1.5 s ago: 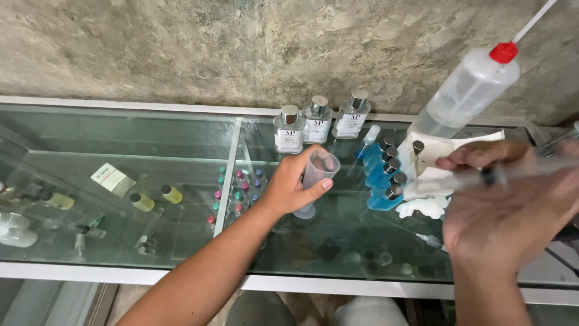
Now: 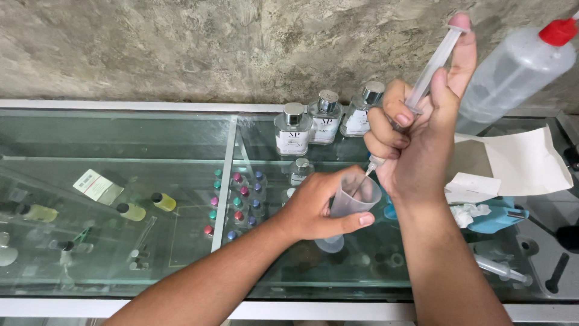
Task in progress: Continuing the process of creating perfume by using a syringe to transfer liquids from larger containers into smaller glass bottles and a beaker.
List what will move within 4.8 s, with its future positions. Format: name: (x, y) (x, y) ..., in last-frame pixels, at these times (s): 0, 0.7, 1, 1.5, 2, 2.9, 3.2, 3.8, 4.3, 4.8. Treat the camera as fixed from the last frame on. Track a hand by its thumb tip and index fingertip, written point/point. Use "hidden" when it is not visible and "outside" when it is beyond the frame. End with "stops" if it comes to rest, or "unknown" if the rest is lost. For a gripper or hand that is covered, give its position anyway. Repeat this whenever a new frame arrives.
clear syringe with long needle: (412, 109) (396, 122) (395, 124) (391, 127) (390, 129) (408, 139) (401, 122) (528, 160) (505, 317) (436, 308)
clear plastic measuring cup: (349, 205) (346, 201) (348, 202) (348, 202) (347, 202) (346, 199) (348, 190) (357, 187) stops
left hand: (371, 217)/(362, 202) (368, 214)/(359, 197) (368, 215)/(359, 197) (369, 217)/(358, 198) (369, 217)/(358, 199) (367, 210)/(357, 192) (368, 205)/(357, 179) (371, 219)/(364, 171) (304, 141)/(262, 111) (299, 136)/(267, 102)
right hand: (440, 70)/(465, 28) (436, 74)/(426, 44) (435, 74)/(417, 58) (439, 76)/(408, 77) (430, 75)/(406, 89) (440, 94)/(408, 103) (426, 88)/(401, 91) (507, 133)/(457, 118) (514, 282)/(510, 267) (409, 277)/(407, 261)

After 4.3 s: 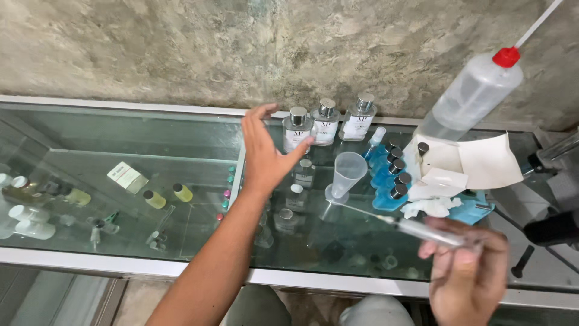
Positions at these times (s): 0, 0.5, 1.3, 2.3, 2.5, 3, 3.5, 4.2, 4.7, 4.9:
clear syringe with long needle: (427, 233) (403, 258) (421, 268) (417, 280) stops
clear plastic measuring cup: (346, 177) (346, 177) (346, 177) (346, 177) (346, 177) (346, 177) (346, 177) (346, 177) (358, 154) (358, 146)
glass perfume bottle with white label: (324, 128) (324, 128) (340, 95) (319, 218) (321, 216) (321, 223) (321, 216) (319, 221) stops
silver spray pump with dip tube: hidden hidden hidden hidden hidden (324, 210) (322, 203) (281, 183) (259, 172) (271, 181)
silver perfume bottle cap: (327, 107) (327, 107) (340, 71) (322, 207) (323, 206) hidden hidden hidden hidden hidden
left hand: (306, 136)/(275, 111) (303, 134)/(279, 106) (340, 107)/(344, 76) (329, 226)/(343, 194) (337, 219)/(330, 204) (340, 219)/(349, 196) (347, 211)/(326, 197) (240, 139)/(228, 184) (260, 186)/(253, 166) (275, 195)/(269, 172)
right hand: (466, 246)/(465, 236) (392, 257)/(391, 243) (393, 257)/(387, 245) (321, 233)/(322, 208) (319, 233)/(325, 214) (324, 236)/(327, 209) (322, 235)/(328, 208) (342, 240)/(355, 206) (353, 156)/(360, 128) (357, 147)/(365, 117)

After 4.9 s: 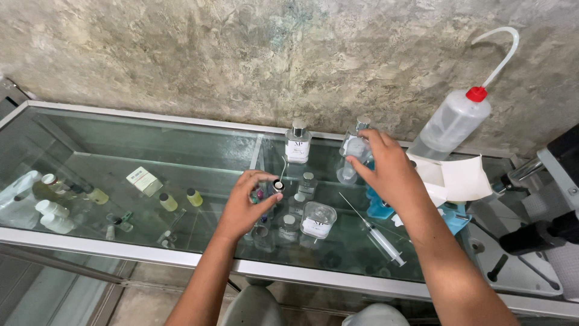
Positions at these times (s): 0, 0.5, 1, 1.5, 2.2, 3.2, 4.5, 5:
clear syringe with long needle: (385, 244) (385, 244) (386, 242) (410, 184) (361, 126) (367, 129) (369, 133) (400, 126)
glass perfume bottle with white label: (318, 220) (318, 220) (318, 220) (317, 220) (318, 218) (349, 197) stops
left hand: (280, 198)/(276, 178) (275, 207)/(268, 189) (332, 233)/(323, 211) (331, 234)/(322, 213) (331, 234)/(322, 210) (357, 215)/(355, 189) (357, 219)/(356, 194) (359, 220)/(357, 195)
right hand: (353, 159)/(360, 135) (377, 232)/(381, 211) (392, 265)/(388, 244) (451, 175)/(442, 167) (386, 109)/(378, 103) (388, 124)/(375, 125) (411, 119)/(399, 118) (448, 108)/(431, 96)

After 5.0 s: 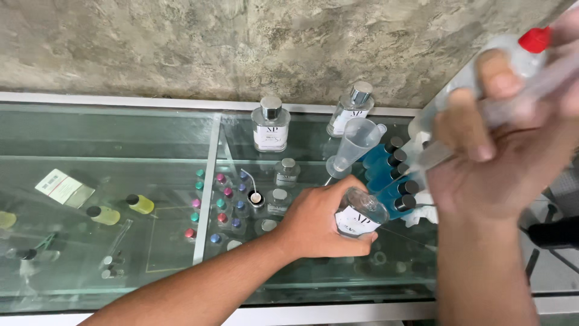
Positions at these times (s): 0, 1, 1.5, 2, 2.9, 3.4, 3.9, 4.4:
clear syringe with long needle: (484, 122) (511, 79) (480, 93) (560, 270) (455, 308) outside stops
glass perfume bottle with white label: (360, 215) (362, 216) (358, 213) (355, 211) (354, 233) stops
silver spray pump with dip tube: (255, 197) (255, 197) (255, 197) (255, 197) (255, 197) (299, 230) (441, 258) (474, 236)
silver perfume bottle cap: hidden hidden hidden hidden (237, 252) (280, 236) hidden hidden
left hand: (370, 240)/(363, 202) (371, 245)/(366, 207) (368, 238)/(362, 200) (364, 228)/(355, 192) (272, 243)/(269, 238) (322, 252)/(309, 222) (413, 323)/(392, 255) (365, 248)/(325, 197)
right hand: (573, 77)/(532, 52) outside/(526, 40) (543, 62)/(532, 47) outside (431, 287)/(427, 269) (388, 312)/(395, 285) (434, 283)/(462, 258) (478, 253)/(494, 227)

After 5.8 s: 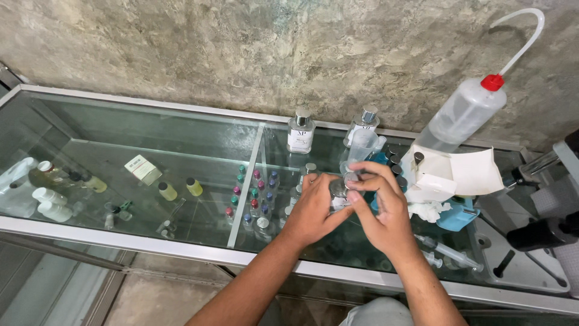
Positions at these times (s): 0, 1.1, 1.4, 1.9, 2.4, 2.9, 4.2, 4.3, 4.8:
clear syringe with long needle: (427, 258) (427, 258) (427, 258) (427, 258) (427, 258) (427, 258) (444, 231) (460, 205) (458, 88)
clear plastic measuring cup: (359, 149) (359, 149) (359, 149) (359, 149) (359, 149) (359, 149) (356, 155) (353, 152) (359, 163)
glass perfume bottle with white label: (339, 197) (344, 202) (345, 198) (343, 116) (344, 111) (338, 132) stops
silver perfume bottle cap: hidden (356, 191) (349, 185) (349, 96) (347, 92) (341, 117) stops
left hand: (354, 210)/(341, 187) (359, 214)/(344, 194) (354, 207)/(340, 188) (347, 122)/(332, 104) (349, 112)/(336, 95) (343, 137)/(341, 107) (361, 167)/(352, 154) (355, 167)/(346, 156) (358, 180)/(351, 161)
right hand: (348, 192)/(352, 187) (349, 198)/(363, 197) (354, 209)/(362, 188) (384, 242)/(385, 226) (384, 245)/(388, 228) (385, 246)/(388, 229) (441, 256)/(454, 231) (472, 227)/(488, 210) (520, 80)/(503, 77)

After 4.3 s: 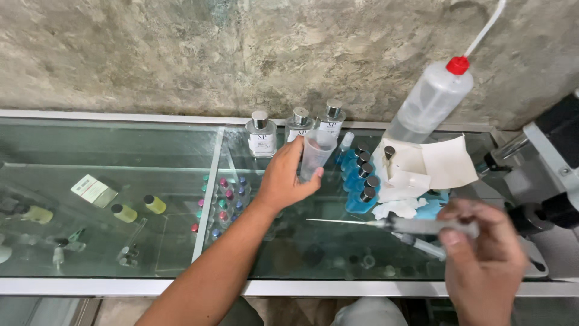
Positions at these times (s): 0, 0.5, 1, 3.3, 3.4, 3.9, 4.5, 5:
clear syringe with long needle: (425, 227) (418, 84) (369, 106) (390, 233) (377, 250) (374, 253) (386, 260) (386, 260)
clear plastic measuring cup: (316, 155) (323, 167) (327, 173) stops
glass perfume bottle with white label: (329, 124) (329, 124) (329, 124) (329, 124) (329, 124) (327, 127) (299, 191) (308, 233)
left hand: (319, 171)/(309, 160) (323, 185)/(314, 165) (325, 191)/(322, 171) (293, 155)/(298, 146) (306, 137)/(304, 138) (325, 128)/(338, 102) (296, 205)/(310, 169) (303, 248)/(316, 227)
right hand: (445, 229)/(460, 209) (482, 65)/(464, 62) (433, 101)/(391, 92) (421, 254)/(424, 240) (394, 264)/(395, 253) (383, 273)/(377, 262) (359, 271)/(367, 249) (303, 250)/(309, 236)

